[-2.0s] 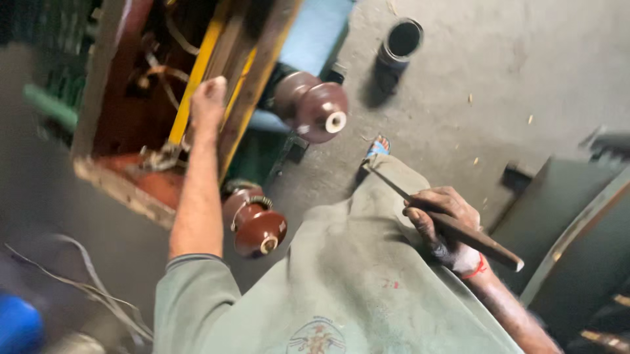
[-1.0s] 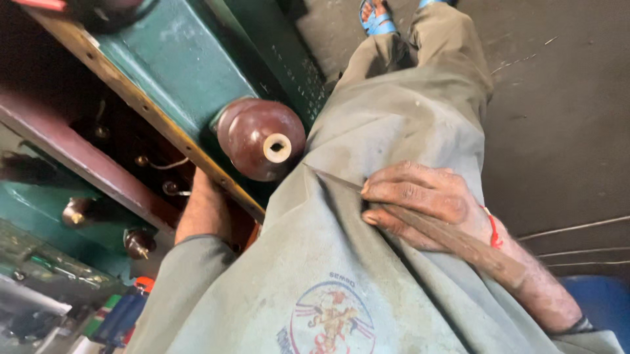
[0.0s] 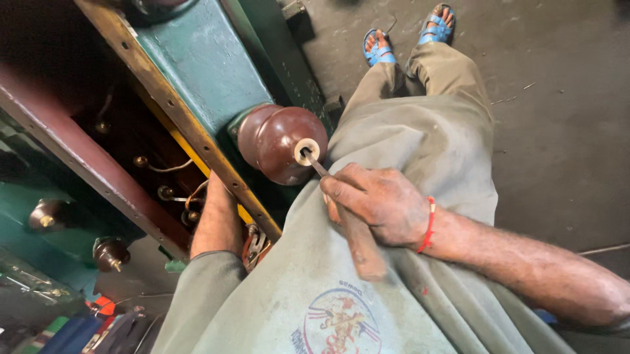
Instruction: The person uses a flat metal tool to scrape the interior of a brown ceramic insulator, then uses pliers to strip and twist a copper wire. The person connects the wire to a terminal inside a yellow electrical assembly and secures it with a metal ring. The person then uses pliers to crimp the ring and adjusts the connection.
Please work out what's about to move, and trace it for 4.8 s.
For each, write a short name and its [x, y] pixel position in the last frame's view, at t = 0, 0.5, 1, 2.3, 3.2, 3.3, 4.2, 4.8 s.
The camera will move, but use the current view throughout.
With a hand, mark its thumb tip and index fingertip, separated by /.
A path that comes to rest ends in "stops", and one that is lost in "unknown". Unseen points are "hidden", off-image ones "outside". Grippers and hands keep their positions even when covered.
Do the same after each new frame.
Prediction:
flat metal file with pointed tang: [348, 216] [353, 184] [391, 211] [378, 155] [297, 149] [308, 130] [426, 76] hidden
threaded brass terminal rod: hidden hidden hidden hidden hidden hidden [401, 91] [414, 88]
paper-wrapped copper lead wire: hidden hidden hidden hidden hidden hidden [242, 124] [246, 136]
left hand: [222, 129]/[236, 128] [226, 129]/[237, 128] [229, 131]/[237, 130] [233, 133]/[235, 130] [248, 137]/[236, 130] [250, 148]/[231, 142] [252, 140]/[233, 128] [248, 143]/[233, 136]
right hand: [341, 217]/[324, 184] [327, 172]/[324, 161] [354, 188]/[347, 178] [344, 159]/[339, 152] [317, 165]/[296, 147] [309, 153]/[309, 142] [386, 92]/[391, 78] [405, 92]/[415, 91]

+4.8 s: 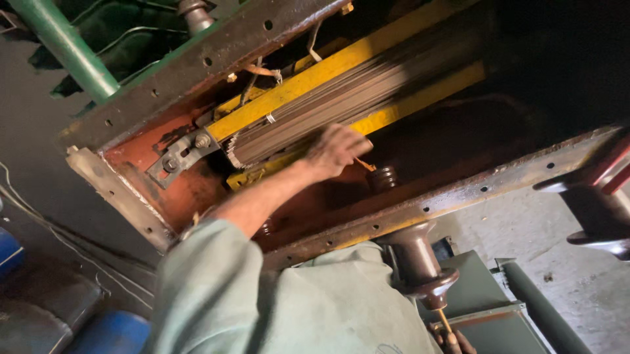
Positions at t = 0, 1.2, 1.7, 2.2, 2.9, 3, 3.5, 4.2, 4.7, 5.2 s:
flat metal file with pointed tang: hidden outside [487, 350] [484, 349] [480, 342] stops
threaded brass terminal rod: [445, 323] [443, 318] [439, 315] stops
paper-wrapped copper lead wire: [365, 164] [372, 152] [368, 152] [362, 147] [367, 143] [367, 146] [369, 143] [369, 144] [368, 150] [369, 143]
left hand: [351, 158]/[363, 145] [383, 165]/[383, 157] [378, 168]/[385, 172] [379, 154]/[378, 158] [386, 154]/[382, 166] [386, 157]/[380, 167] [378, 151]/[380, 159] [383, 159]/[376, 156] [377, 167]/[377, 155] [380, 157]/[376, 152]
right hand: [446, 323]/[435, 313] [446, 316]/[450, 314] [445, 318]/[446, 316] [443, 317]/[445, 315] [441, 315]/[449, 312] [443, 317]/[452, 313] [444, 315]/[451, 310] [441, 314]/[447, 311] [442, 316]/[447, 312] [439, 311]/[443, 309]

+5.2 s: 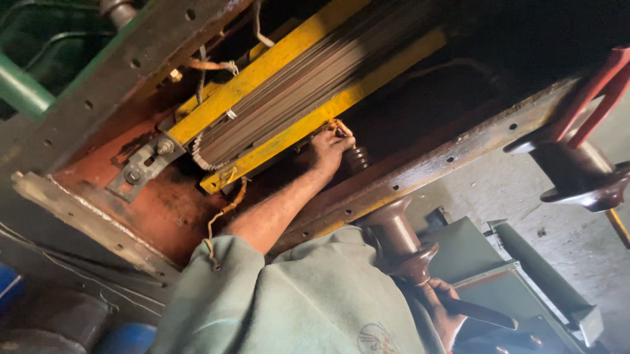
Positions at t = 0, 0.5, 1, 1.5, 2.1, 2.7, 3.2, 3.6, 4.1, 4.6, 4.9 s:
flat metal file with pointed tang: [468, 309] [466, 311] [472, 320] [481, 326] [478, 333] [474, 331] [474, 335] [469, 335] [460, 326] stops
paper-wrapped copper lead wire: [340, 126] [341, 130] [335, 137] [345, 135] [340, 141] [338, 143] [340, 146] [338, 143] [339, 149] [346, 143] [347, 141]
left hand: [352, 139]/[348, 134] [349, 121]/[352, 138] [351, 138]/[347, 148] [348, 130]/[342, 139] [342, 134]/[339, 134] [326, 132]/[331, 146] [329, 132]/[332, 145] [320, 136]/[328, 149] [337, 155]/[359, 140] [322, 149]/[356, 135] [328, 151]/[347, 139]
right hand: [426, 284]/[431, 281] [428, 285]/[433, 282] [432, 295]/[437, 290] [440, 300]/[439, 290] [443, 306]/[440, 296] [442, 301]/[438, 285] [438, 301]/[432, 287] [437, 305]/[435, 293] [428, 300]/[431, 291] stops

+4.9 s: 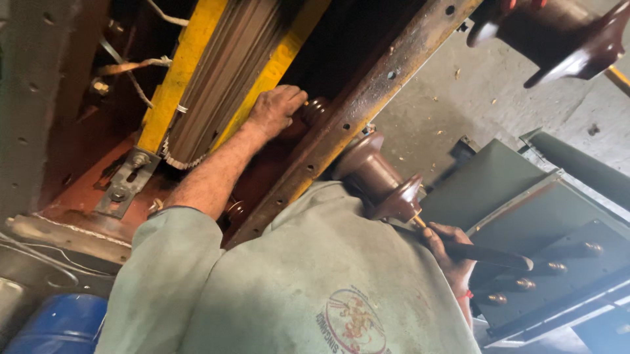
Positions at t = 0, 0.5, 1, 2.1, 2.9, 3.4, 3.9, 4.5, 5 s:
flat metal file with pointed tang: [468, 252] [478, 270] [469, 267] [472, 272] [467, 258] [498, 329] [352, 335] [37, 257] [23, 248]
threaded brass terminal rod: [420, 222] [425, 233] [426, 232] [423, 238] [426, 237] [422, 240] stops
paper-wrapped copper lead wire: [303, 102] [303, 106] [295, 106] [290, 104] [289, 99] hidden hidden [278, 123] [278, 123]
left hand: [288, 119]/[302, 100] [291, 115]/[300, 101] [289, 114]/[288, 92] [298, 102]/[292, 88] [291, 96]/[285, 76] [382, 262]/[380, 250] [346, 348]/[338, 332] [88, 251]/[41, 257] [65, 249]/[30, 253]
right hand: [428, 234]/[433, 227] [438, 251]/[444, 244] [442, 248]/[449, 241] [430, 253]/[436, 247] [436, 247]/[437, 237] [478, 314]/[481, 299] [354, 335]/[348, 302] [315, 287]/[321, 270] [322, 290]/[324, 280]

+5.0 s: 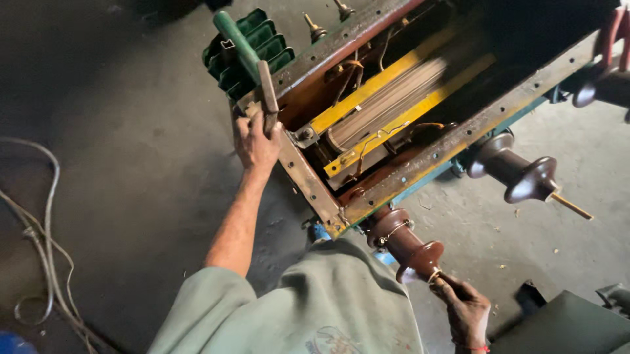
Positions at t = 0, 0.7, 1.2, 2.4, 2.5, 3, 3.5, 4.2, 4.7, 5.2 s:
threaded brass terminal rod: [436, 276] [505, 346] [492, 352] [441, 284] [421, 269] [397, 239] [392, 235] [387, 244] [398, 243] [383, 244]
left hand: [279, 125]/[264, 113] outside/[517, 338] outside/[490, 350] [438, 285]/[435, 281] [435, 277]/[430, 259] [404, 237]/[409, 238] [404, 239]/[402, 226] [398, 251]/[399, 235] [402, 238]/[405, 242] [395, 235]/[383, 245]
right hand: [441, 282]/[442, 275] outside/[523, 345] outside [464, 286]/[463, 283] [451, 274]/[451, 271] [428, 240]/[425, 235] [420, 239]/[417, 232] [416, 244]/[414, 236] [429, 240]/[426, 233] [416, 233]/[416, 223]

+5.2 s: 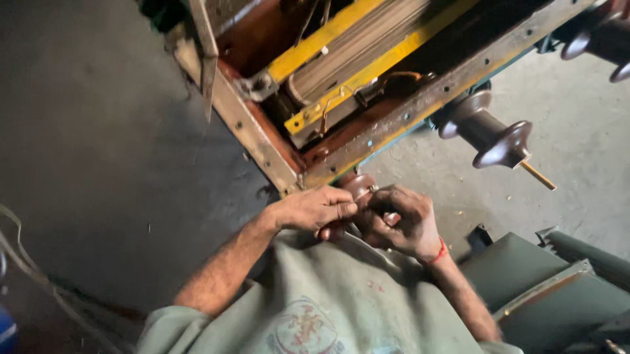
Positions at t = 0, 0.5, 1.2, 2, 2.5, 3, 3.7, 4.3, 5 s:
threaded brass terminal rod: [340, 222] [330, 73] [352, 160] [316, 160] [299, 169] [285, 173] [255, 204] [274, 187] [278, 190]
paper-wrapped copper lead wire with bent bare end: [328, 103] [356, 97] [324, 141] [315, 143] stops
left hand: [353, 213]/[340, 223] [348, 77]/[352, 70] [362, 160]/[366, 159] [313, 168]/[320, 154] [297, 172]/[304, 164] [297, 186]/[292, 170] [283, 193]/[283, 171] [283, 192]/[275, 177] [280, 194]/[286, 173]
right hand: [374, 214]/[375, 203] [393, 168]/[394, 163] [387, 185]/[389, 179] [345, 176]/[346, 169] [319, 177]/[318, 171] [308, 173]/[307, 169] [289, 173]/[291, 169] [284, 174]/[288, 169] [283, 177]/[289, 171]

